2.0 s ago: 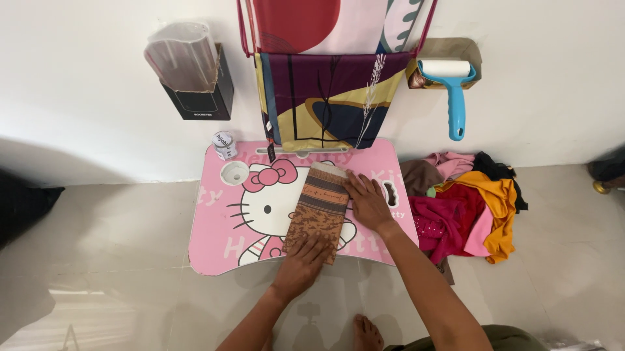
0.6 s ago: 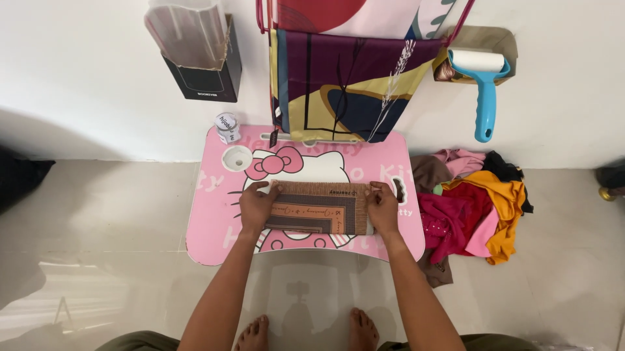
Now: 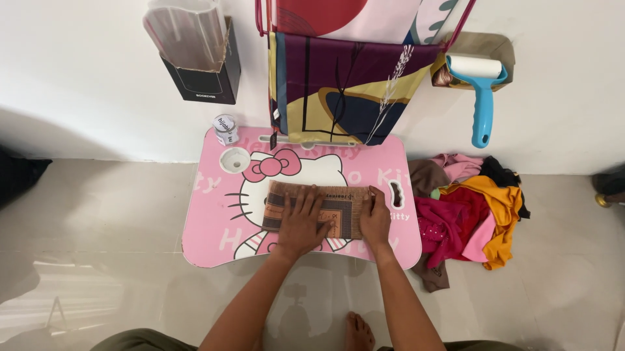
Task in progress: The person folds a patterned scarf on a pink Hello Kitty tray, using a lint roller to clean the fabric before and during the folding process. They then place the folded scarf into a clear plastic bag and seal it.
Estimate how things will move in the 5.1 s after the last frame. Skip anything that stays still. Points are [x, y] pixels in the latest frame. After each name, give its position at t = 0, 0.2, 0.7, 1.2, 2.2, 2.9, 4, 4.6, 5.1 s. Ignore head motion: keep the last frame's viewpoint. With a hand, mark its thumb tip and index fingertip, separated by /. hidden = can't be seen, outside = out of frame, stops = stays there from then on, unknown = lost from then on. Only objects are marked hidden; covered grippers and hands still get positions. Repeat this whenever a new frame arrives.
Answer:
brown patterned scarf: [316, 211] [315, 210] [304, 207] [301, 205] [296, 202] [287, 210] [286, 211] [287, 213] [292, 212]
left hand: [334, 221]/[323, 194] [337, 228]/[320, 193] [320, 215]/[318, 189] [309, 220]/[308, 196] [294, 223]/[296, 192] [271, 210]/[266, 209] [267, 217]/[274, 189] [271, 213]/[266, 189] [283, 219]/[277, 194]
right hand: [366, 197]/[369, 189] [353, 203]/[370, 188] [339, 194]/[356, 162] [309, 195]/[318, 162] [311, 232]/[313, 199] [310, 232]/[293, 207] [282, 228]/[278, 198] [283, 226]/[298, 195] [291, 229]/[307, 202]

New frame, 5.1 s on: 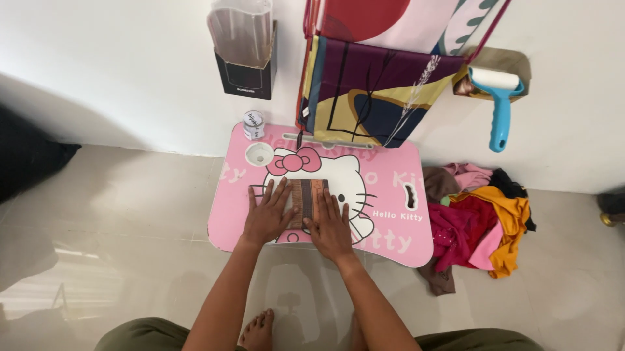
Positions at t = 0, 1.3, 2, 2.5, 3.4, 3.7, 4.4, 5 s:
brown patterned scarf: [307, 203] [317, 199] [317, 199] [317, 199] [323, 202] [326, 203] [326, 200] [327, 198]
blue lint roller: [500, 97] [525, 95] [314, 200] [357, 191] [362, 215] [355, 215] [386, 181] [493, 82]
left hand: [297, 209]/[291, 186] [347, 265]/[340, 231] [351, 262]/[339, 232] [348, 259]/[341, 233] [320, 228]/[314, 222] [316, 230]/[314, 225] [314, 228]/[312, 222] [312, 224]/[310, 218]
right hand: [304, 218]/[320, 195] [515, 123]/[542, 103] [331, 212]/[322, 197] [372, 199]/[365, 187] [368, 233]/[372, 216] [362, 234]/[366, 218] [389, 200]/[397, 184] [494, 101]/[508, 85]

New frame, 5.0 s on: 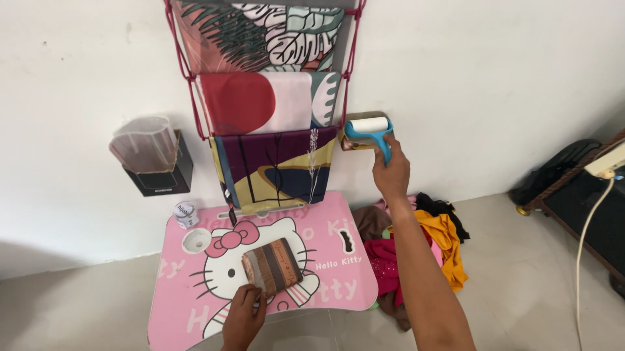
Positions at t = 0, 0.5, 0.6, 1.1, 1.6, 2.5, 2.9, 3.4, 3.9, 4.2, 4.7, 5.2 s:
brown patterned scarf: [272, 267] [272, 269] [272, 270] [274, 273] [272, 266] [272, 266] [276, 268] [282, 269] [291, 272] [292, 274] [287, 269] [286, 266]
white hijabku label: hidden hidden hidden hidden hidden [234, 242] [289, 250] [296, 254] [286, 257] stops
left hand: [264, 298]/[260, 292] [265, 297]/[261, 293] [265, 297]/[260, 295] [267, 301]/[264, 299] [187, 229]/[190, 227] [221, 250]/[224, 239] [266, 265]/[247, 247] [261, 259]/[266, 238] [268, 263]/[266, 248] [268, 279]/[268, 268] [253, 270]/[268, 251] [272, 272]/[263, 241]
right hand: [379, 152]/[384, 137] [387, 178]/[393, 155] [387, 198]/[378, 184] [328, 272]/[334, 275] [317, 258]/[317, 254] [293, 253]/[292, 245] [293, 246]/[291, 242] [303, 251]/[298, 244] [291, 253]/[284, 250] [289, 253]/[282, 249] [291, 249]/[285, 243] [290, 253]/[285, 248]

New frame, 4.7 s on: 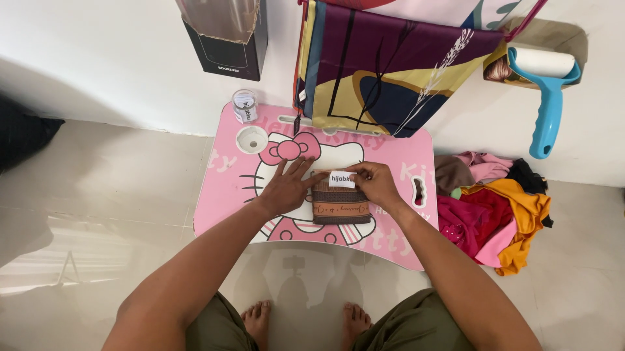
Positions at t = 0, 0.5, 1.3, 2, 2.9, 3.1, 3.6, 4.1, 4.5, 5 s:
left hand: [305, 188]/[326, 173] [326, 198]/[324, 160] [330, 212]/[326, 201] [335, 221]/[332, 198] [322, 221]/[332, 208] [322, 220]/[329, 206] [325, 223]/[331, 208] [319, 229]/[334, 206] [306, 235]/[322, 205] [267, 122]/[269, 113]
right hand: [352, 178]/[347, 170] [348, 183]/[345, 176] [351, 188]/[354, 179] [345, 195]/[347, 188] [344, 175]/[338, 171] [338, 176]/[328, 172] [330, 188]/[324, 170] [335, 192]/[330, 162] [360, 194]/[369, 160] [383, 214]/[379, 189]

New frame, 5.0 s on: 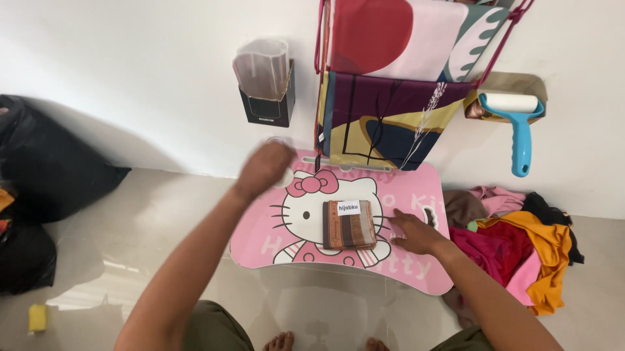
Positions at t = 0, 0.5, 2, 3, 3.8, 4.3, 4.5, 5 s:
clear plastic bag: hidden [281, 70] [360, 203] [361, 211] [321, 192] [322, 189] [320, 194] [319, 197]
left hand: [293, 158]/[295, 151] [283, 59]/[277, 59] [301, 345]/[297, 329] [332, 244]/[328, 250] [305, 177]/[306, 178] [306, 167]/[309, 170] [306, 166]/[304, 167] [293, 164]/[292, 163]
right hand: [395, 242]/[390, 220] [400, 239]/[393, 222] [371, 196]/[369, 194] [364, 189]/[366, 184] [358, 196]/[356, 190] [339, 198]/[345, 181] [340, 200]/[345, 185] [347, 204]/[349, 188]

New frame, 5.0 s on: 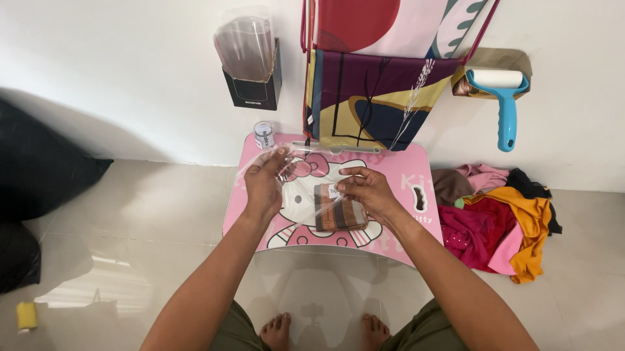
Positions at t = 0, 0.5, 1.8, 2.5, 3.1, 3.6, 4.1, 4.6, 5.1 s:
white hijabku label: [335, 191] [335, 191] [335, 191] [341, 195] [344, 200] [342, 199] [340, 197] [344, 198] [347, 205]
clear plastic bag: [311, 182] [310, 179] [290, 168] [263, 183] hidden hidden hidden hidden hidden
left hand: [282, 149]/[281, 149] [273, 143]/[279, 142] [279, 155]/[275, 157] [280, 196]/[256, 190] [322, 199]/[314, 193] [327, 196]/[329, 183] [329, 198]/[329, 193] [338, 237]/[347, 225] [342, 258]/[355, 235]
right hand: [339, 188]/[340, 172] [342, 187]/[344, 176] [354, 178]/[349, 170] [342, 199]/[340, 187] [348, 197]/[344, 196] [347, 199]/[344, 196] [344, 196]/[344, 192] [345, 201]/[344, 186] [350, 209]/[350, 192]

